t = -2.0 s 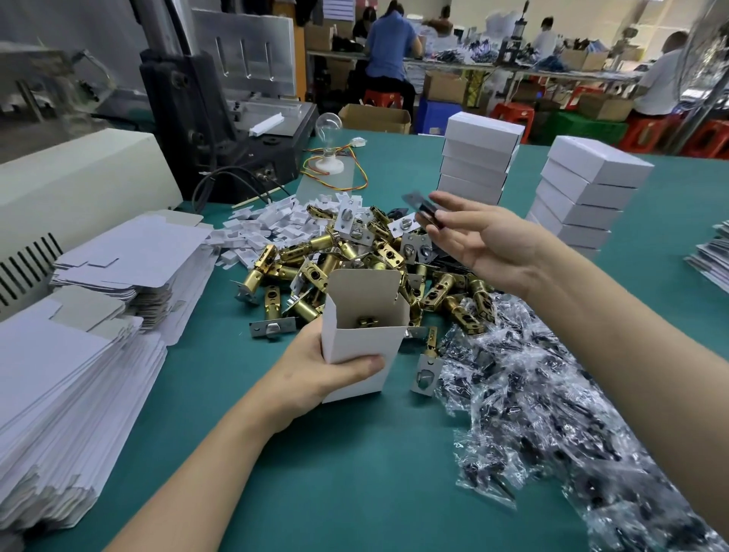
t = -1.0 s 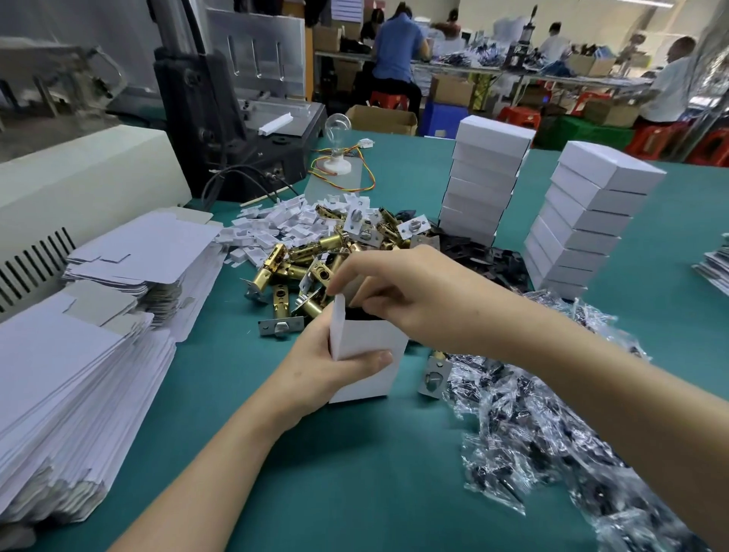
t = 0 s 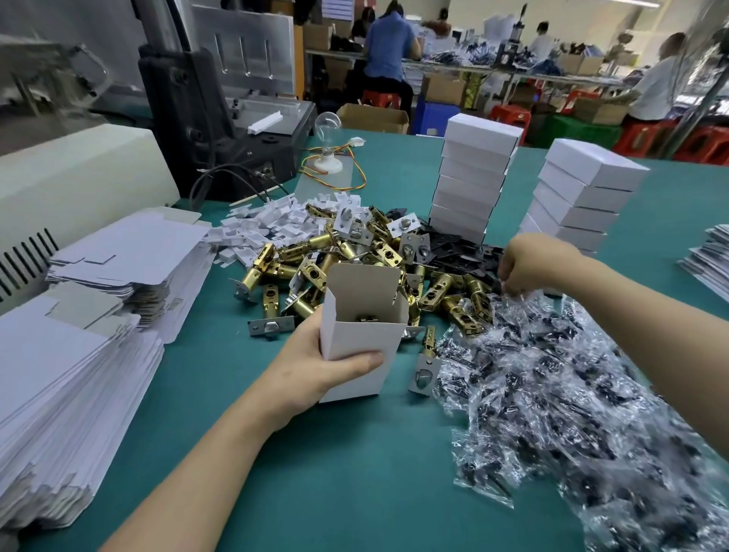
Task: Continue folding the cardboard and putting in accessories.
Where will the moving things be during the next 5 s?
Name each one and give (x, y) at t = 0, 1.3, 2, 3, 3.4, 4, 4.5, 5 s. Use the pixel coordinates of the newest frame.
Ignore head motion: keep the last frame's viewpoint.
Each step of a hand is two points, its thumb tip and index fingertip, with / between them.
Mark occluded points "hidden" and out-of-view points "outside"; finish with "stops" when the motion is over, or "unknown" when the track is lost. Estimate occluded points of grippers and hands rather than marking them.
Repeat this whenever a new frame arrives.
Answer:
white paper box: (360, 345) (349, 349) (339, 323) (371, 334) stops
left hand: (377, 356)/(372, 315) (377, 348)/(365, 303) (360, 315)/(302, 278) (330, 293)/(328, 261) (358, 311)/(351, 282) (355, 310)/(347, 309) (339, 303)/(354, 298) (346, 313)/(356, 300)
right hand: (512, 288)/(509, 288) (343, 307)/(336, 307) (367, 292)/(367, 272) (385, 307)/(380, 314) (388, 300)/(380, 309) (396, 296)/(390, 287) (381, 306)/(369, 297) (381, 314)/(368, 304)

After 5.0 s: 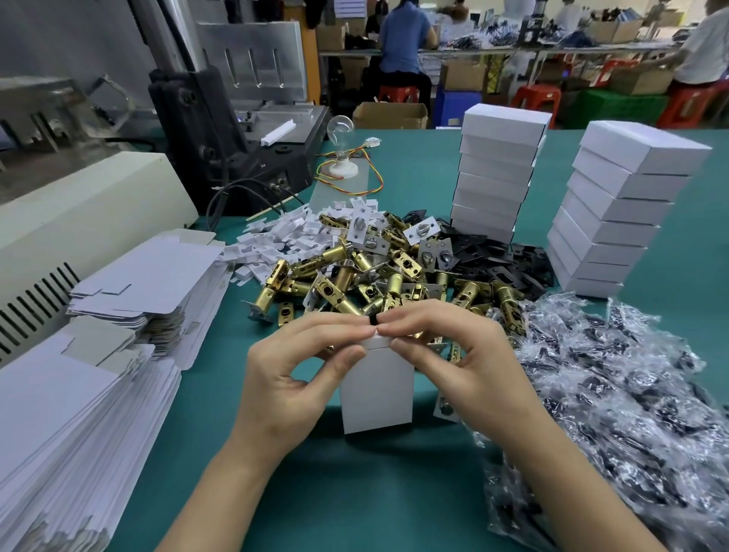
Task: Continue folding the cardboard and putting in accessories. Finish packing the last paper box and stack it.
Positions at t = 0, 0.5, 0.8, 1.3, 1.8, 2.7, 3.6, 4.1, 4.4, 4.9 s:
white paper box: (377, 382) (374, 380) (373, 377) (340, 328) (639, 46) (635, 115) (645, 117) stops
white paper box: (150, 271) (150, 271) (150, 271) (150, 271) (150, 271) (150, 271) (150, 271) (136, 276) (154, 232) (328, 326)
left hand: (357, 341)/(368, 325) (363, 353)/(373, 329) (365, 361)/(363, 299) (337, 321)/(332, 303) (318, 310)/(360, 313) (341, 325)/(370, 309) (355, 323)/(374, 316) unknown
right hand: (395, 340)/(381, 328) (393, 343)/(386, 336) (392, 339)/(385, 335) (322, 395)/(355, 297) (600, 90)/(667, 32) (616, 132)/(658, 99) (246, 243)/(281, 251) (204, 289)/(182, 298) (194, 233)/(182, 228) (387, 266)/(387, 235)

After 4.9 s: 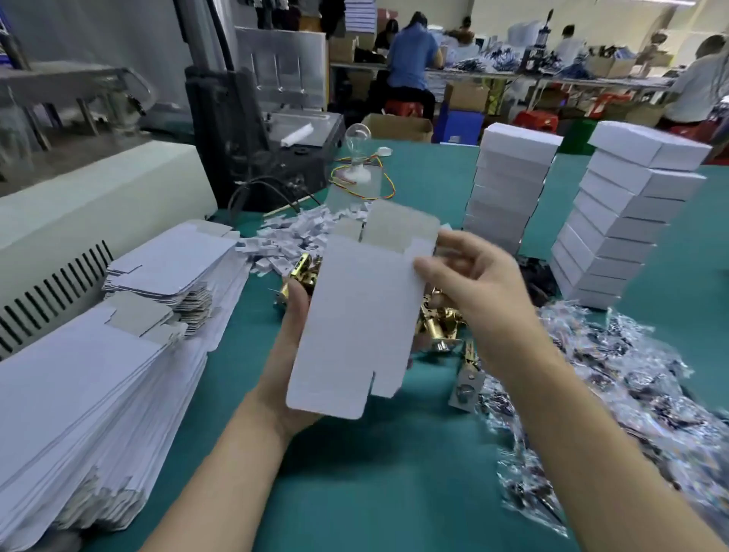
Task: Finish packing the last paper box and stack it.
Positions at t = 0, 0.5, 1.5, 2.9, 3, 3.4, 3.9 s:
white paper box: (359, 313) (386, 336) (398, 324) (409, 355) (413, 357) (423, 370) (415, 379)
left hand: (306, 279)/(369, 286) (388, 340)/(396, 306) (387, 315)/(385, 306) (362, 306)/(372, 287) (365, 311)/(354, 271) (374, 308)/(389, 300) (369, 314)/(390, 299)
right hand: (420, 260)/(422, 232) (380, 338)/(396, 279) (423, 303)/(414, 311) (413, 311)/(412, 294) (414, 312)/(413, 293) (408, 312)/(411, 288) (404, 321)/(398, 295)

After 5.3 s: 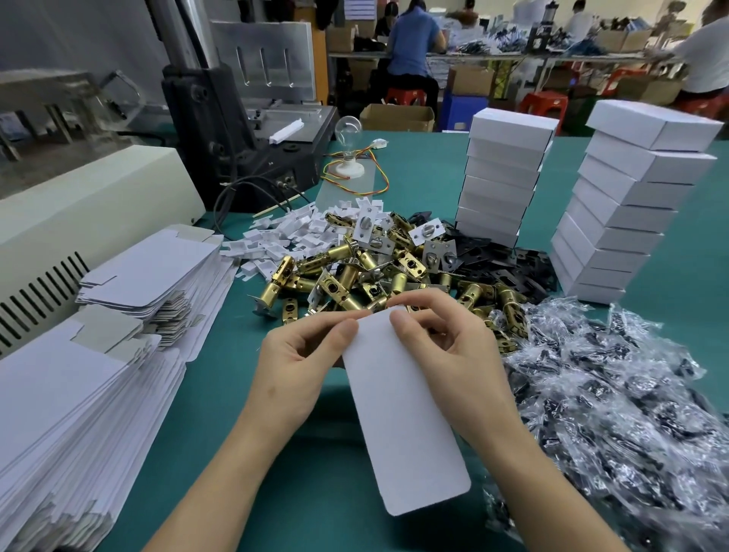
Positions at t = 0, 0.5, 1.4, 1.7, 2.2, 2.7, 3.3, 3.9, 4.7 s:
white paper box: (396, 398) (331, 379) (382, 363) stops
brass door latch: (468, 298) (468, 298) (462, 303) (461, 304) (462, 298) (425, 229) (392, 326) (399, 345) (392, 337)
left hand: (350, 319)/(368, 310) (316, 306)/(331, 316) (383, 382)/(380, 346) (392, 389)/(389, 349) (389, 387)/(388, 346) (392, 383)/(375, 319) (394, 382)/(374, 322) (394, 392)/(383, 325) (397, 374)/(384, 338)
right hand: (396, 312)/(390, 309) (391, 361)/(348, 309) (450, 291)/(437, 273) (469, 296)/(442, 289) (455, 302)/(444, 281) (462, 201)/(445, 192) (402, 315)/(392, 298) (370, 239)/(376, 239) (253, 246)/(265, 246)

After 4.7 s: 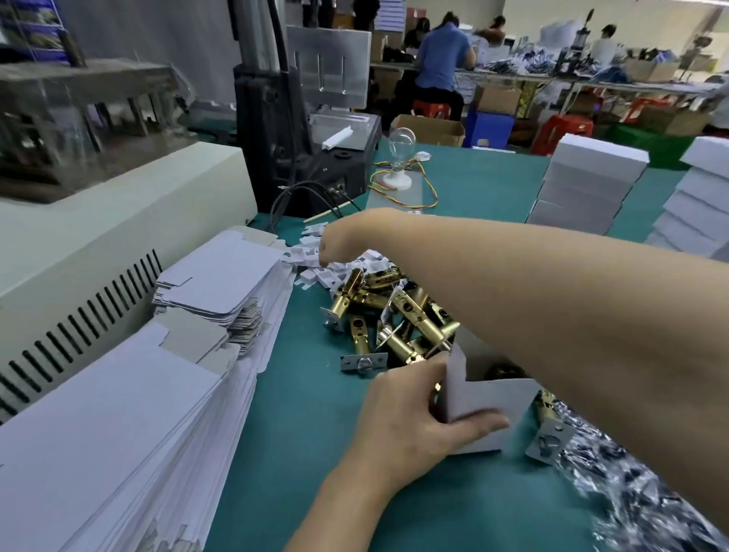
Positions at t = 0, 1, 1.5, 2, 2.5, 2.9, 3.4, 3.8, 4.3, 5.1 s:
brass door latch: (503, 372) hidden hidden hidden hidden hidden (518, 372) (521, 376) (514, 372) (510, 374)
small white plastic piece: hidden (428, 190) (519, 342) (489, 340) hidden hidden hidden hidden hidden hidden
black strike plate: hidden hidden hidden hidden hidden hidden hidden hidden (566, 286) (476, 354)
left hand: (510, 414)/(488, 371) (499, 405)/(482, 367) (505, 410)/(479, 375) (509, 412)/(484, 378) (508, 410)/(493, 392) (513, 414)/(482, 382) (518, 418)/(497, 366) (517, 419)/(501, 369) (510, 416)/(490, 367) (506, 411)/(482, 369)
right hand: (321, 256)/(328, 255) (441, 196)/(425, 177) (540, 356)/(508, 323) (492, 321)/(503, 338) (455, 360)/(479, 365) (493, 337)/(479, 323) (573, 308)/(596, 310) (571, 310)/(560, 296) (575, 285)/(563, 280) (490, 339)/(480, 339)

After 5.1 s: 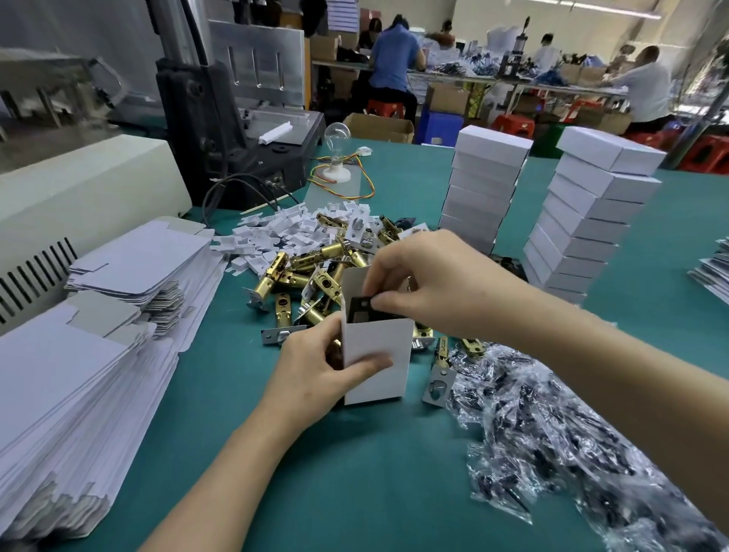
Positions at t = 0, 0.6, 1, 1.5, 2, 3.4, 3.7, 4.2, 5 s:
left hand: (390, 357)/(375, 326) (394, 369)/(382, 329) (394, 376)/(381, 338) (389, 368)/(381, 330) (389, 368)/(378, 327) (366, 327)/(355, 292) (346, 309)/(355, 310) (350, 310)/(368, 297) (363, 315)/(377, 309)
right hand: (375, 297)/(366, 297) (456, 286)/(458, 292) (461, 383)/(492, 364) (466, 369)/(478, 356) (478, 354)/(481, 359) (414, 287)/(417, 275) (393, 297)/(397, 310) (408, 305)/(402, 315) (397, 317)/(390, 308)

